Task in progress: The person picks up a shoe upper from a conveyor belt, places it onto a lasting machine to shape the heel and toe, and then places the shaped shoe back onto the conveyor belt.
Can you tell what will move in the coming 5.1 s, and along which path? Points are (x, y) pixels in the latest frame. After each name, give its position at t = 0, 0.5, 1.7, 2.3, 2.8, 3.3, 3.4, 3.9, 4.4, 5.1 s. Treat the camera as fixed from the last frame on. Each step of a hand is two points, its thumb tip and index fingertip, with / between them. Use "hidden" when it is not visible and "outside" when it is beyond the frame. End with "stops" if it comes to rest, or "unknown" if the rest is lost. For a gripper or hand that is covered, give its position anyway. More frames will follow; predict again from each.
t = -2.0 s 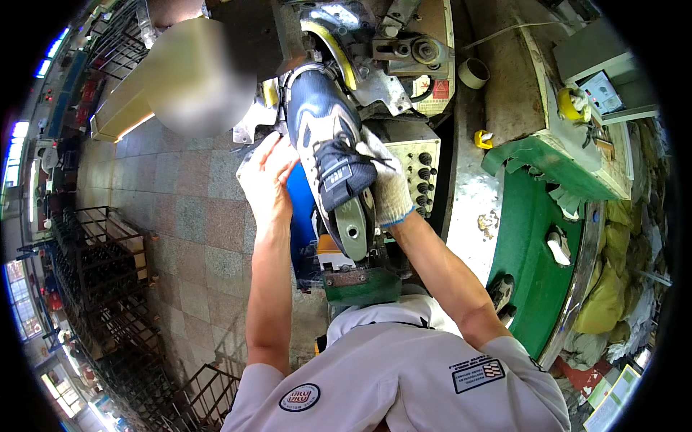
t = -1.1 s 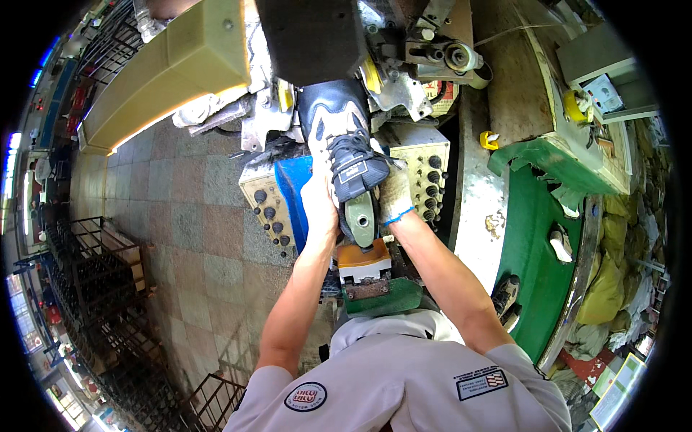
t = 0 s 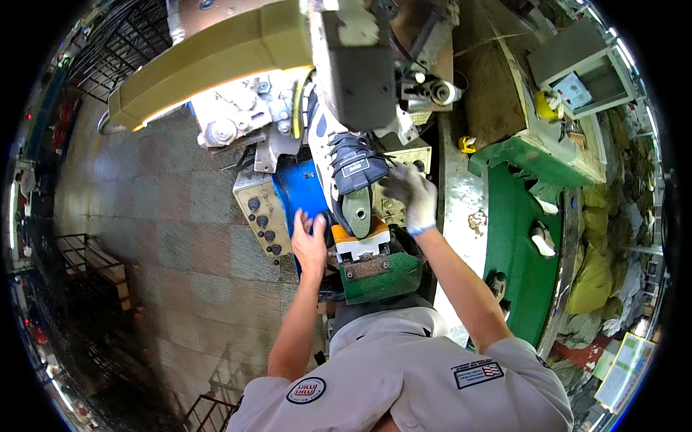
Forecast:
tan and black shoe on a last: hidden (331, 236) (498, 269) (500, 311) (496, 307) stops
tan and black shoe on a last: (542, 239) (542, 239) (542, 239) (542, 239) (541, 250) (544, 244) (528, 241) (439, 208) (352, 170) (336, 160)
left hand: (323, 221)/(305, 211) (344, 250)/(314, 236) (521, 223)/(519, 229) (510, 253)/(495, 254) (440, 260)/(431, 266) (465, 243)/(460, 242) (486, 224)/(478, 220) (411, 169)/(404, 166) (313, 163)/(291, 146) (314, 165)/(334, 170)
right hand: (410, 169)/(397, 168) (448, 206)/(436, 200) (541, 270)/(536, 230) (526, 287)/(523, 294) (537, 239)/(529, 256) (538, 262)/(532, 247) (528, 255)/(524, 239) (466, 201)/(444, 187) (382, 153)/(365, 143) (366, 146)/(354, 140)

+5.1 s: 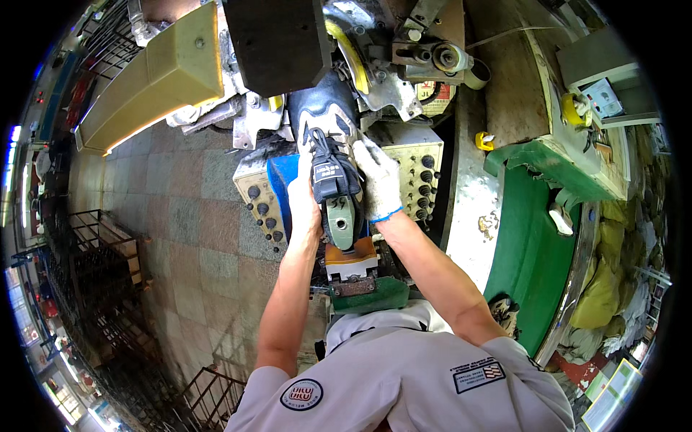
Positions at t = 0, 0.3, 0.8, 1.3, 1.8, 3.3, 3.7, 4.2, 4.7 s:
tan and black shoe on a last: hidden hidden hidden (299, 222) (313, 235) (493, 286) (510, 290) (499, 288) (499, 288)
tan and black shoe on a last: (329, 157) (326, 158) (332, 159) (337, 168) (342, 150) stops
tan and black shoe on a last: (560, 219) (560, 219) (560, 219) (560, 219) (560, 219) (560, 219) (560, 219) (559, 227) (567, 236)
left hand: (304, 162)/(327, 166) (301, 156)/(322, 165) (306, 162)/(321, 167) (319, 167)/(325, 161) (328, 245)/(308, 240) (499, 267)/(492, 250) (454, 260)/(449, 252) (411, 275)/(404, 269) (439, 259)/(434, 253)
right hand: (359, 144)/(349, 135) (357, 145)/(345, 137) (358, 145)/(343, 149) (360, 142)/(351, 152) (452, 209)/(439, 201) (527, 274)/(514, 243) (524, 260)/(524, 267) (554, 211)/(547, 233) (553, 251)/(548, 233)

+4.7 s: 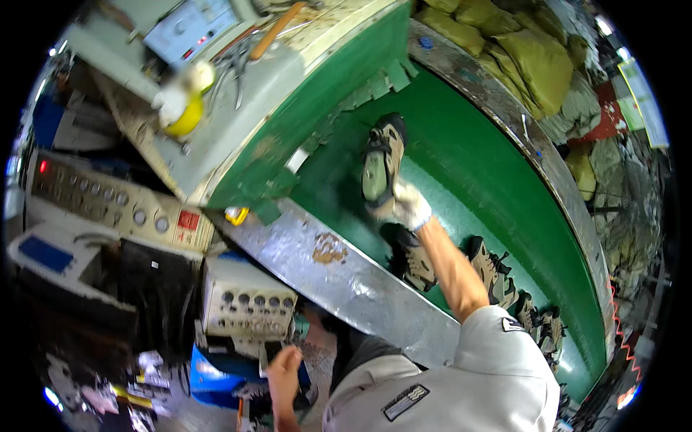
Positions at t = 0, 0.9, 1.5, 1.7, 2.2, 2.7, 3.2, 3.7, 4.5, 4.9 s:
tan and black shoe on a last: (382, 162) (202, 404) (180, 396) (181, 393) (182, 397) (182, 394) (181, 396) (180, 395) (181, 393) (181, 389)
left hand: (297, 356)/(295, 351) (184, 399)/(181, 391) (184, 394)/(189, 382) (185, 393)/(192, 381) (187, 393)/(197, 386) (189, 389)/(199, 381) (187, 391)/(194, 383) (189, 390)/(198, 380) (189, 389)/(196, 377) (189, 385)/(190, 373)
right hand: (399, 186)/(378, 171) (214, 370)/(210, 371) (192, 373)/(182, 367) (200, 372)/(186, 370) (186, 374)/(180, 369) (191, 371)/(184, 365) (190, 374)/(184, 370) (189, 377)/(181, 372) (189, 366)/(186, 362) (193, 364)/(186, 360)

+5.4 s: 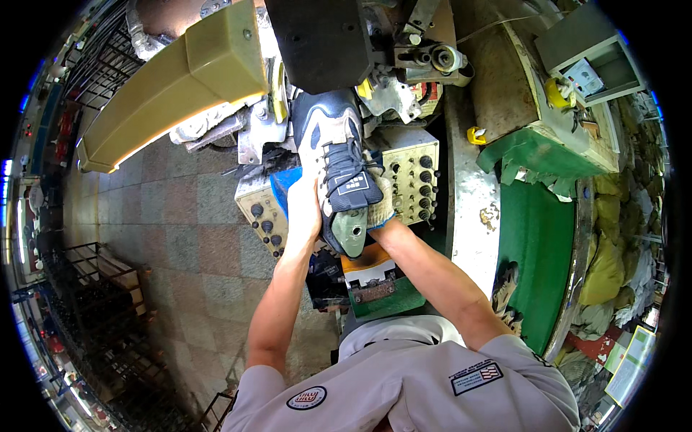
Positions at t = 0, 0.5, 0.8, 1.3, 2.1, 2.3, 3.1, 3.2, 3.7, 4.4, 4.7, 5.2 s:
tan and black shoe on a last: (304, 235) (304, 235) (304, 235) (304, 235) (304, 235) (304, 235) (315, 296) (302, 323) (511, 319) (555, 303) (554, 302) (519, 280)
left hand: (309, 171)/(325, 175) (302, 173)/(319, 173) (301, 169)/(327, 165) (306, 175)/(329, 174) (313, 176)/(332, 171) (309, 239)/(309, 234) (322, 299)/(309, 286) (306, 324)/(296, 304) (453, 280)/(444, 247) (520, 254)/(514, 252) (523, 258)/(515, 254) (459, 224)/(448, 218)
right hand: (357, 166)/(344, 153) (357, 164)/(345, 145) (357, 163)/(346, 145) (359, 160)/(346, 159) (378, 161)/(370, 154) (431, 185)/(414, 180) (459, 222)/(440, 210) (460, 236)/(433, 219) (503, 253)/(471, 240) (533, 270)/(514, 253) (529, 273)/(512, 252) (518, 245)/(509, 243)

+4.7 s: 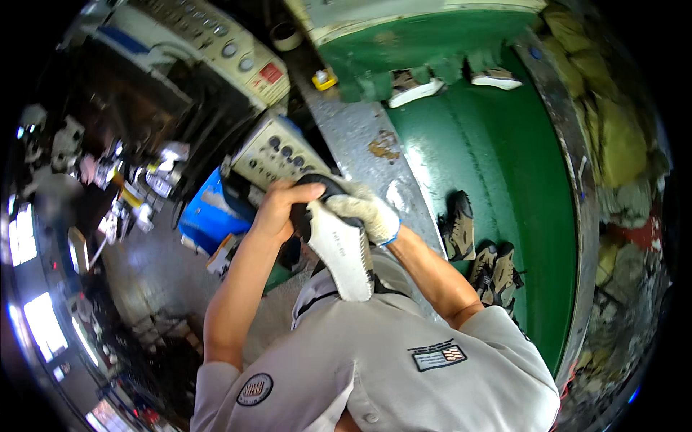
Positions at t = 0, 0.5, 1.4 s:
tan and black shoe on a last: (334, 234) (406, 204) (414, 249)
left hand: (318, 187)/(328, 185) (229, 197)/(240, 193) (245, 262)/(240, 260)
right hand: (332, 202)/(314, 186) (403, 160)/(406, 162) (365, 197)/(377, 178)

